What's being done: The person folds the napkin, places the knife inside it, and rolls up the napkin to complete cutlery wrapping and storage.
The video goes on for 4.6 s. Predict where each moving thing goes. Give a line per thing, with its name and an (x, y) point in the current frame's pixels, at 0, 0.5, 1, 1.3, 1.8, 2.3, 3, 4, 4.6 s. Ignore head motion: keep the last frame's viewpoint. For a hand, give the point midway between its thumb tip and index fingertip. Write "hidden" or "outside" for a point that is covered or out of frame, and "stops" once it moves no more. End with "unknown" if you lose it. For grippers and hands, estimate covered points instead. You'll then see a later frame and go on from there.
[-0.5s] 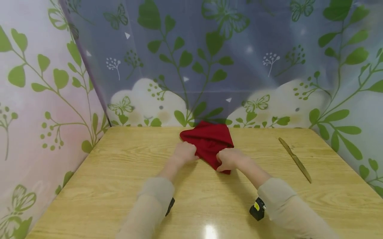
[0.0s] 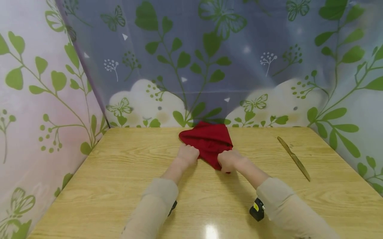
red cloth napkin: (208, 141) (206, 141) (207, 141) (212, 145) (211, 144) (204, 143) (203, 141) (218, 136) (217, 134)
left hand: (194, 156) (188, 155) (189, 148) (206, 136) (203, 132) (185, 134) (166, 138) (155, 140) (144, 130)
right hand: (224, 167) (231, 147) (227, 132) (218, 132) (215, 136) (218, 130) (232, 119) (265, 98) (275, 95)

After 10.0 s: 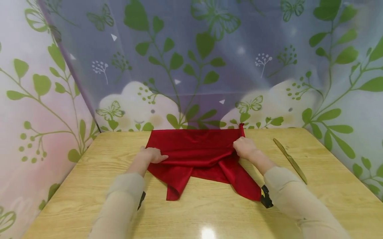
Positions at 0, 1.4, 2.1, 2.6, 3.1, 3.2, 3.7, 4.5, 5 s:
red cloth napkin: (199, 157) (199, 157) (207, 159) (206, 162) (207, 168) (207, 170) (207, 176) (208, 182) (208, 182)
left hand: (165, 154) (178, 185) (152, 160) (141, 164) (137, 179) (138, 181) (139, 188) (156, 187) (161, 190)
right hand: (236, 148) (238, 178) (256, 145) (269, 152) (275, 165) (276, 168) (285, 184) (266, 170) (259, 179)

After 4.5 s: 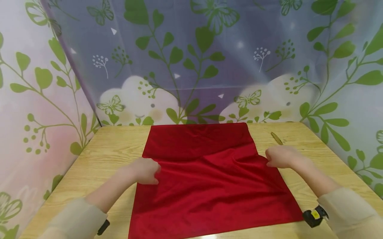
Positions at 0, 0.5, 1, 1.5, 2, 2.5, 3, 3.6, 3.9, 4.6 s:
left hand: (157, 178) (161, 182) (158, 179) (159, 178) (160, 177) (160, 177) (160, 176) (159, 172) stops
right hand: (263, 163) (256, 171) (257, 168) unknown

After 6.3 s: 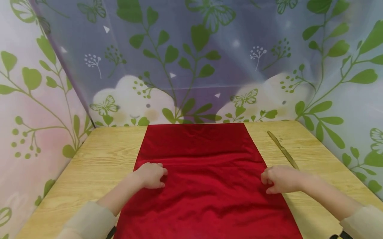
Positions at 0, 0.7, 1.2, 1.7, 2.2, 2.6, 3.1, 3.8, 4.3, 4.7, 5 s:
red cloth napkin: (202, 175) (202, 176) (202, 176) (202, 174) (197, 174) (192, 178) (190, 181) (186, 162) (173, 162) stops
left hand: (165, 179) (166, 176) (165, 177) (166, 178) (172, 174) (203, 160) (216, 155) (185, 127) (163, 117) (154, 119) (152, 122)

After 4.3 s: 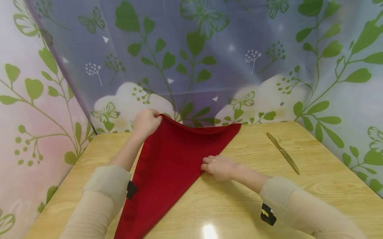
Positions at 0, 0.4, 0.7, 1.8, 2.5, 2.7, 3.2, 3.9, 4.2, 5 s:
left hand: (161, 121) (152, 123) (151, 126) (158, 134) (148, 126) (151, 124) (161, 128) (160, 155) (174, 175) (180, 182)
right hand: (205, 169) (200, 170) (200, 171) (200, 171) (199, 173) (196, 174) (193, 177) (194, 175) (198, 168) (201, 159)

